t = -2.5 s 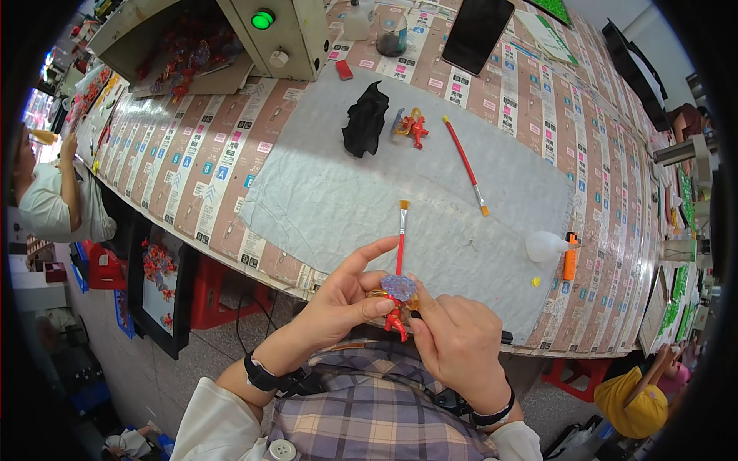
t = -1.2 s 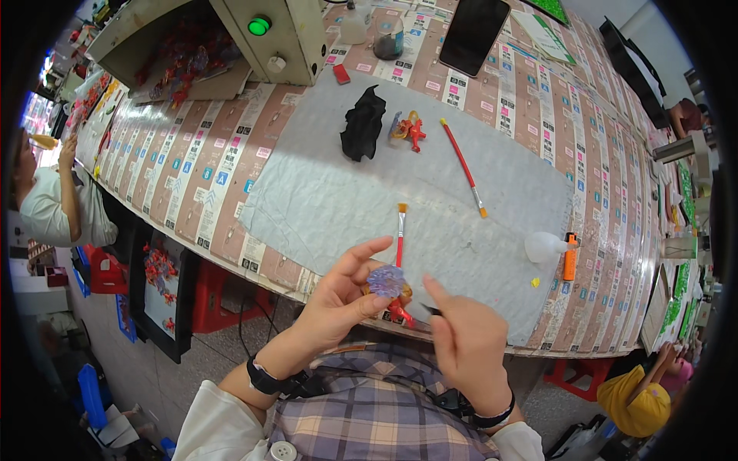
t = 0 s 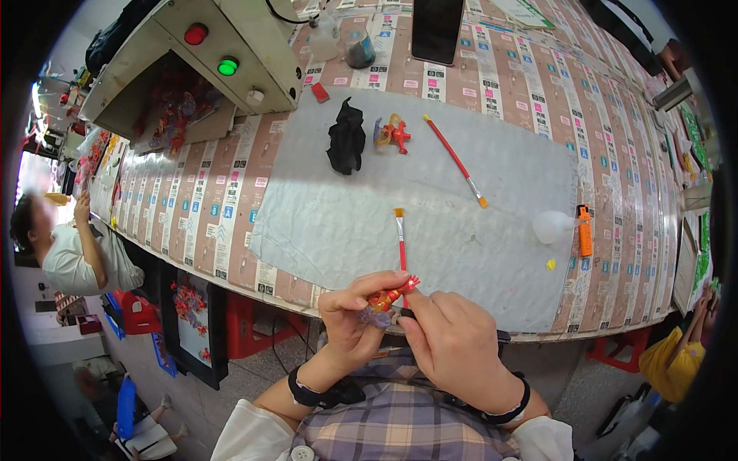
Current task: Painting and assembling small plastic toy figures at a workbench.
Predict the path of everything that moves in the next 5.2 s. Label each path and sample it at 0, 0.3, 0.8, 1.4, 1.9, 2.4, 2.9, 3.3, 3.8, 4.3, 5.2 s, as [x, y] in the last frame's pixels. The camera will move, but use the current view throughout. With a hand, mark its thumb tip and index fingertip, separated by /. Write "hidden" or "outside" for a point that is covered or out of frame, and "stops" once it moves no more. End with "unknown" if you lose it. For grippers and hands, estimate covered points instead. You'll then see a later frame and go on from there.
left hand: [392, 308]/[362, 303] [397, 310]/[364, 305] [397, 314]/[367, 308] [400, 313]/[368, 309] [400, 316]/[367, 310] [395, 319]/[374, 312] [393, 320]/[379, 313] [393, 320]/[379, 312] [394, 319]/[381, 311] [405, 324]/[375, 311] [388, 322]/[377, 314]
right hand: [403, 323]/[412, 298] [402, 323]/[412, 300] [405, 322]/[416, 306] [407, 325]/[413, 312] [407, 325]/[415, 315] [412, 319]/[422, 320] [414, 321]/[419, 325] [418, 325]/[422, 322] stops

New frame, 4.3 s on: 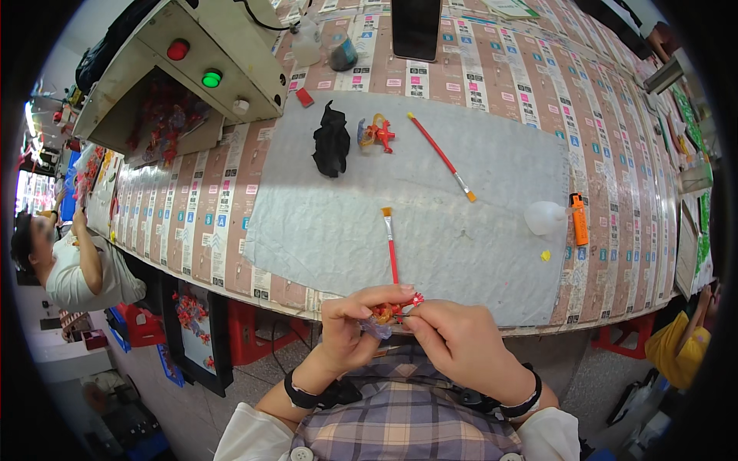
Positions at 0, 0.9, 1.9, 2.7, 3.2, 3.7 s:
left hand: [397, 323]/[365, 311] [381, 321]/[368, 313] [389, 319]/[371, 310] [381, 322]/[377, 279] [383, 318]/[384, 273] [386, 320]/[388, 275]
right hand: [411, 324]/[413, 322] [411, 324]/[415, 322] [413, 324]/[418, 320] [416, 325]/[413, 294] [411, 320]/[400, 285] [413, 321]/[404, 289]

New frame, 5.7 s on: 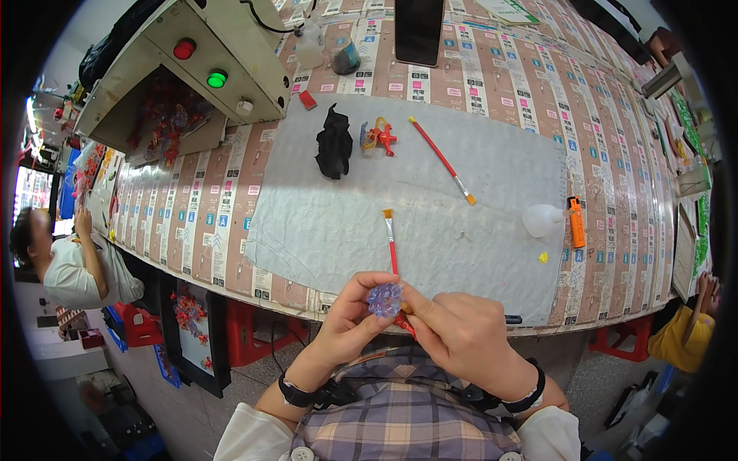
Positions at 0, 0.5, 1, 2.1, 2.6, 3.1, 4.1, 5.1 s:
red and gold toy figure with translucent purple base: [389, 305] [389, 306] [389, 305] [390, 308] [390, 308] [392, 307] [357, 271] [377, 275]
black craft knife: [512, 319] [513, 320] [514, 320] [514, 322] [513, 323] [511, 324] hidden [455, 240]
small red sanding block: [308, 100] [308, 100] [308, 100] [308, 100] [308, 100] [308, 100] [309, 98] [438, 283]
left hand: [389, 318]/[391, 276] [390, 319]/[392, 276] [390, 318]/[392, 275] [390, 320]/[394, 278] [391, 320]/[395, 278] [390, 319]/[393, 277] [355, 282]/[347, 249] [374, 287]/[368, 245]

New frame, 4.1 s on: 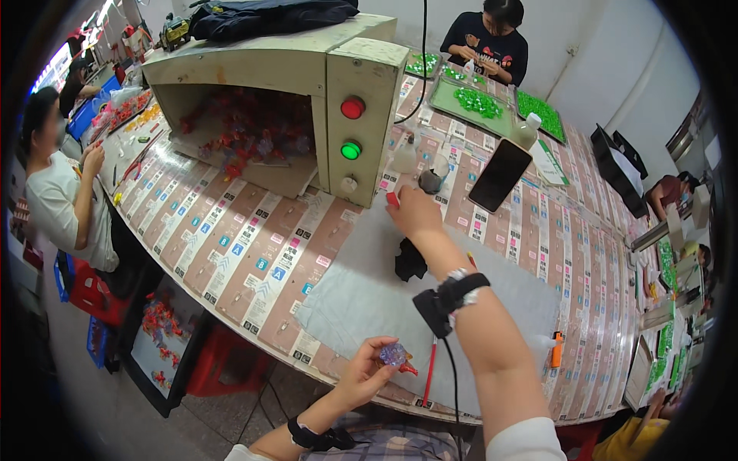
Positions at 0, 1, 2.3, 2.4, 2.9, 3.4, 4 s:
red and gold toy figure with translucent purple base: [397, 358] [430, 365] [455, 373] [454, 373] [458, 368] [457, 368] [462, 373]
small red sanding block: [393, 201] [494, 373] [509, 380] [509, 380] [499, 383] [498, 382] [492, 383]
left hand: [394, 366]/[392, 339] [429, 374]/[426, 342] [454, 383]/[453, 348] [454, 384]/[453, 347] [460, 381]/[456, 349] [458, 380]/[455, 345] [457, 384]/[461, 353]
right hand: [390, 207]/[402, 198] [486, 379]/[478, 362] [477, 391]/[486, 370] [474, 393]/[486, 372] [470, 391]/[484, 373] [470, 393]/[484, 374] [468, 390]/[478, 378]

